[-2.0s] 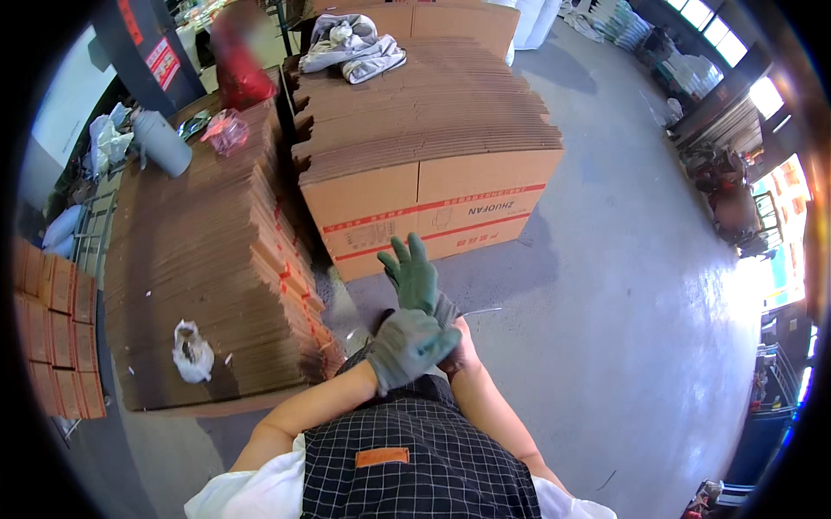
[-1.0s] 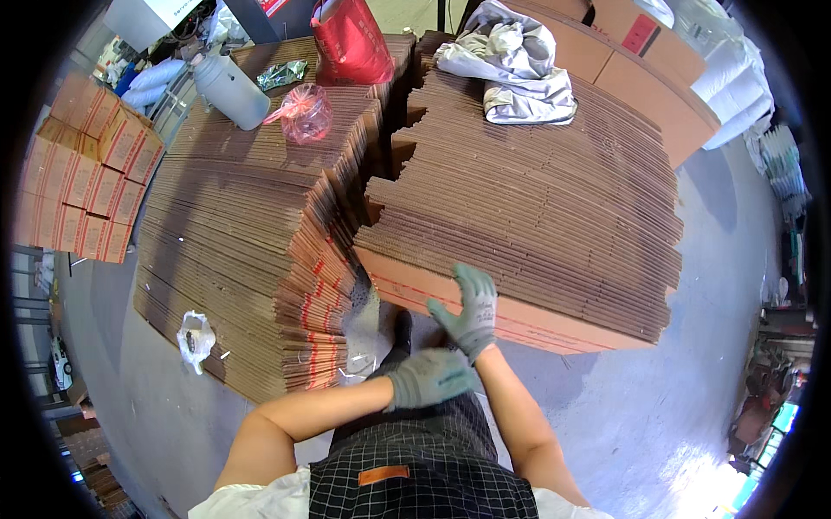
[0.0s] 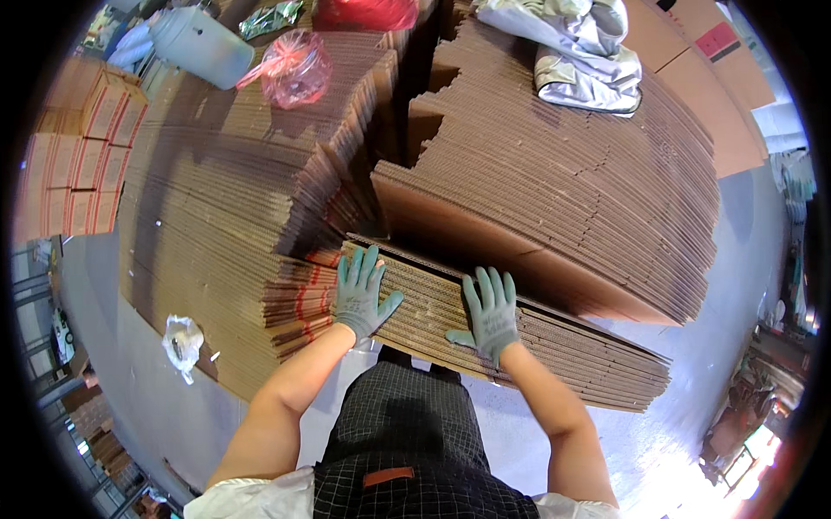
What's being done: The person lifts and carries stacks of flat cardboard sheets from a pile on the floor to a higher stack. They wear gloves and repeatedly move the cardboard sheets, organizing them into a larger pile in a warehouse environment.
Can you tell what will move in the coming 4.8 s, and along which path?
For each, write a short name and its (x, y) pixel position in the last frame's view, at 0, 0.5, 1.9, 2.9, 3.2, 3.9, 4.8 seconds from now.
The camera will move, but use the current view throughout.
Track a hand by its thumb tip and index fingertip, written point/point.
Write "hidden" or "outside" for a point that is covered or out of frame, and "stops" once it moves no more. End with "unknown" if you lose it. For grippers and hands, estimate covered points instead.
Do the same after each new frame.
bundle of flat cardboard sheets: (487, 324) (474, 324) (481, 322) (517, 343) (515, 347) (540, 450) (343, 503)
left hand: (398, 300)/(384, 261) (404, 362)/(416, 335) (400, 341)/(411, 324) (399, 332)/(401, 323) (402, 337)/(404, 325) (479, 498)/(483, 483) outside
right hand: (450, 334)/(473, 279) (451, 332)/(466, 273) (452, 321)/(467, 267) (457, 321)/(449, 274) (457, 330)/(451, 293) (520, 471)/(514, 457) (345, 512)/(322, 507)

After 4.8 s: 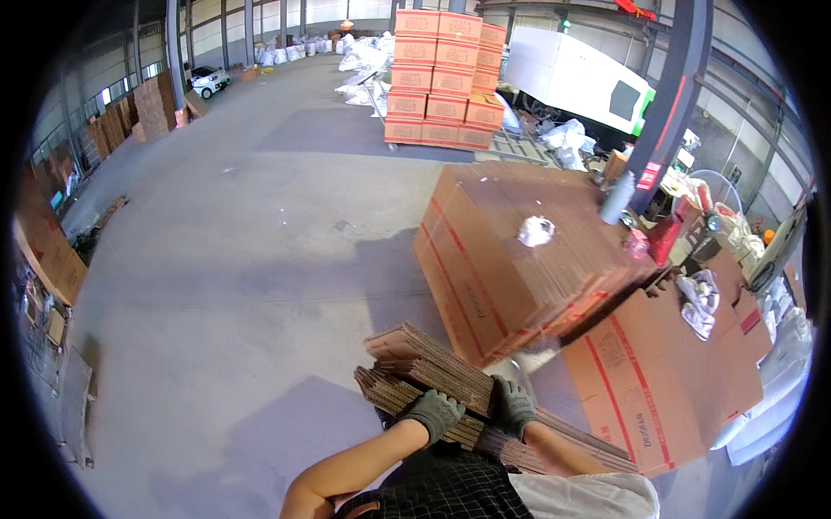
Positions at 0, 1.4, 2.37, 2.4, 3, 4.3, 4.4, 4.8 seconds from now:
bundle of flat cardboard sheets: (474, 409) (390, 277) (438, 200) (443, 199) (500, 190) (593, 220) (603, 226) (630, 245)
left hand: (442, 420)/(453, 407) (348, 174)/(361, 174) (438, 127)/(440, 130) (441, 127)/(444, 130) (501, 127)/(502, 130) (618, 165)/(618, 167) (625, 169)/(625, 171) (652, 193)/(651, 193)
right hand: (489, 408)/(494, 376) (372, 185)/(387, 178) (434, 140)/(451, 139) (437, 138)/(454, 137) (493, 134)/(508, 135) (610, 166)/(616, 170) (620, 171)/(624, 176) (648, 190)/(653, 194)

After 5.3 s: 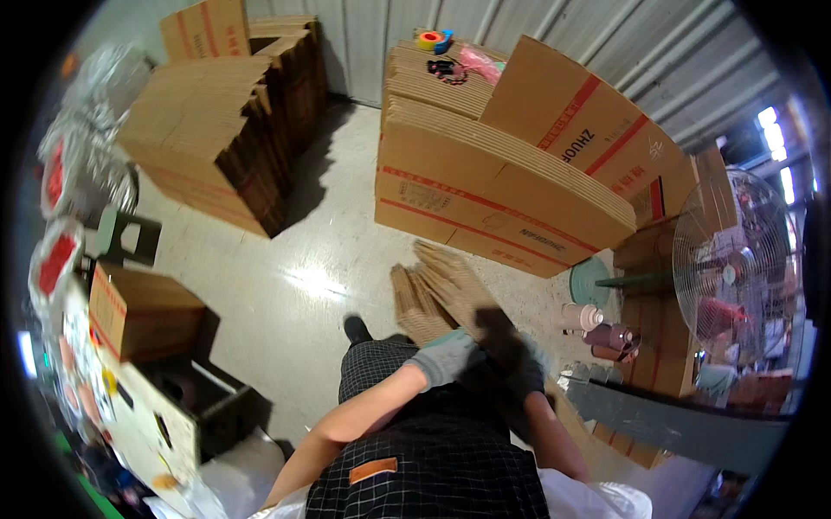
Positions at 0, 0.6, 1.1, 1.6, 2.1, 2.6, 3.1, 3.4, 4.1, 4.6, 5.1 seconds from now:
bundle of flat cardboard sheets: (474, 331) (445, 344) (446, 339) (452, 314) (446, 350) (446, 350) (446, 350) (446, 350) (446, 350) (460, 339) (516, 301)
pale pink water bottle: (580, 317) (580, 317) (580, 317) (580, 317) (580, 317) (577, 308) (580, 275) hidden hidden hidden hidden
left hand: (474, 359)/(486, 347) (331, 242)/(315, 217) (313, 219)/(313, 221) (350, 193)/(335, 176) (565, 193)/(585, 175) (553, 187)/(568, 171) unknown
right hand: (504, 363)/(520, 340) (407, 279)/(411, 242) (405, 259)/(403, 248) (405, 234)/(404, 219) (578, 287)/(584, 287) (580, 325)/(585, 313) (583, 281)/(591, 275) (589, 244)/(593, 247) (556, 310)/(553, 298) (549, 315)/(552, 310) (586, 284)/(590, 278)

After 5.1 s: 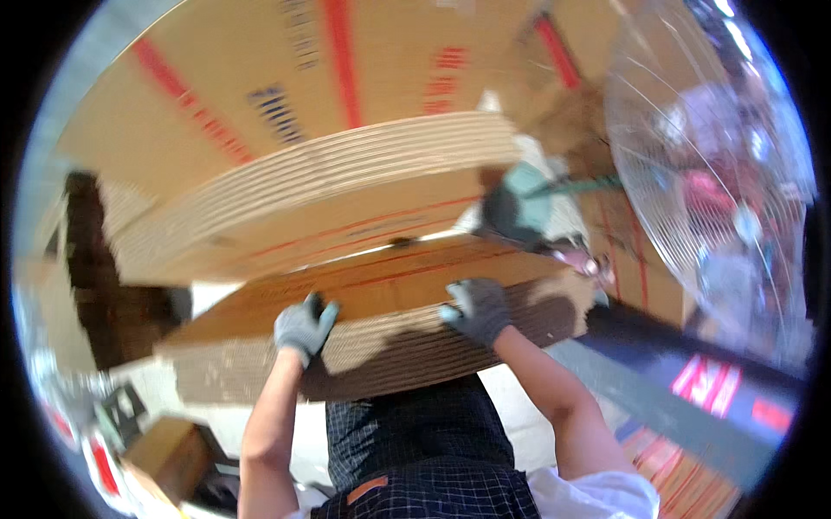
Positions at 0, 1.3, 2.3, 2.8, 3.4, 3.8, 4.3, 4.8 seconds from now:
bundle of flat cardboard sheets: (383, 331) (341, 307) outside hidden hidden hidden hidden hidden
left hand: (337, 308)/(316, 305) (293, 341)/(270, 306) (583, 424)/(583, 410) (647, 431)/(645, 420) (701, 375)/(697, 369) (717, 339)/(715, 336) (720, 297)/(720, 294) (738, 251)/(734, 247)
right hand: (445, 312)/(457, 291) (312, 348)/(331, 308) outside (634, 496)/(637, 492) (668, 420)/(662, 421) (698, 384)/(693, 385) (743, 301)/(740, 300) (728, 258)/(725, 259)

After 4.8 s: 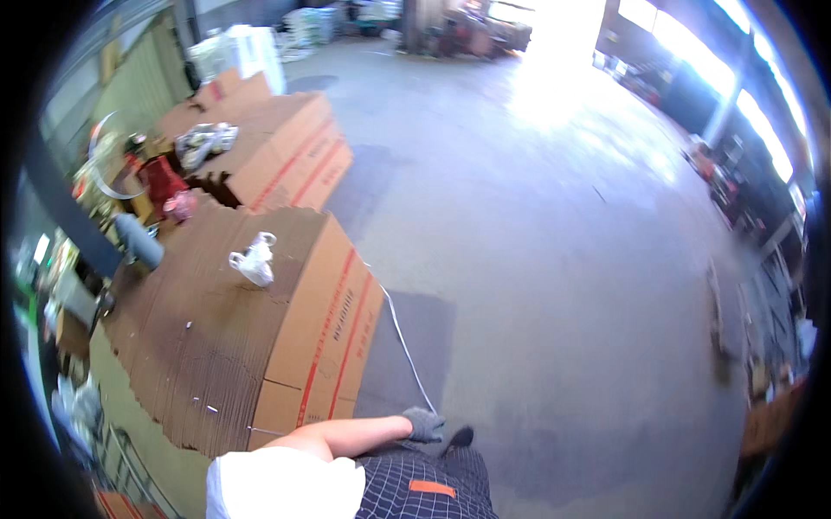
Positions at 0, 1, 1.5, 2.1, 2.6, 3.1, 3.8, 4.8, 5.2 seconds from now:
bundle of flat cardboard sheets: (286, 143) (286, 143) (286, 143) (285, 145) (295, 143) (302, 146) (310, 174) (411, 162) (452, 196)
left hand: (442, 437)/(439, 423) (384, 175)/(376, 182) (311, 155)/(302, 163) (281, 139)/(268, 145) (303, 138)/(283, 139) (297, 148)/(292, 147) (317, 161)/(313, 163) (422, 127)/(415, 130) (465, 164)/(454, 169)
right hand: (498, 482)/(498, 484) (454, 187)/(460, 192) (324, 117)/(326, 117) (281, 136)/(273, 129) (298, 131)/(285, 129) (299, 137)/(279, 135) (318, 140)/(303, 141) (400, 129)/(382, 132) (433, 162)/(418, 166)

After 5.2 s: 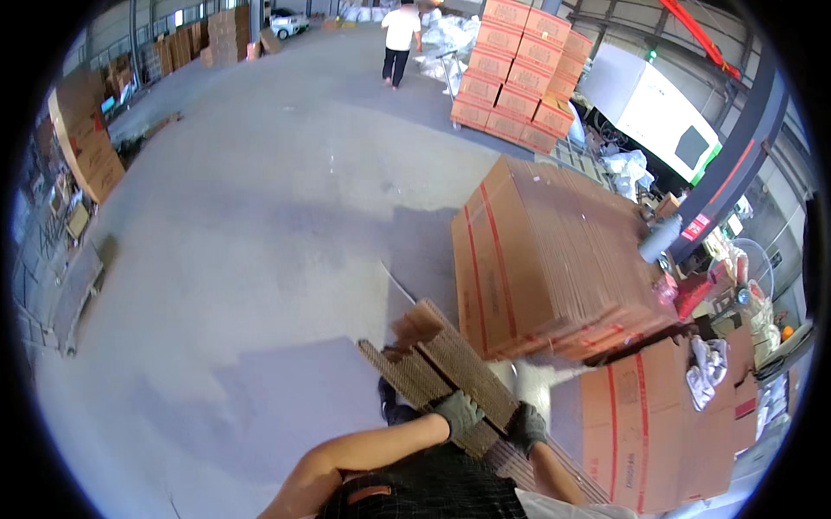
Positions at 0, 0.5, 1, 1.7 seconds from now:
bundle of flat cardboard sheets: (461, 396) (414, 271) (407, 185) (436, 139)
left hand: (465, 420)/(476, 410) (404, 278)/(420, 273) (396, 179)/(406, 180) (429, 125)/(431, 127)
right hand: (503, 428)/(519, 409) (446, 307)/(467, 287) (420, 212)/(440, 203) (433, 153)/(454, 154)

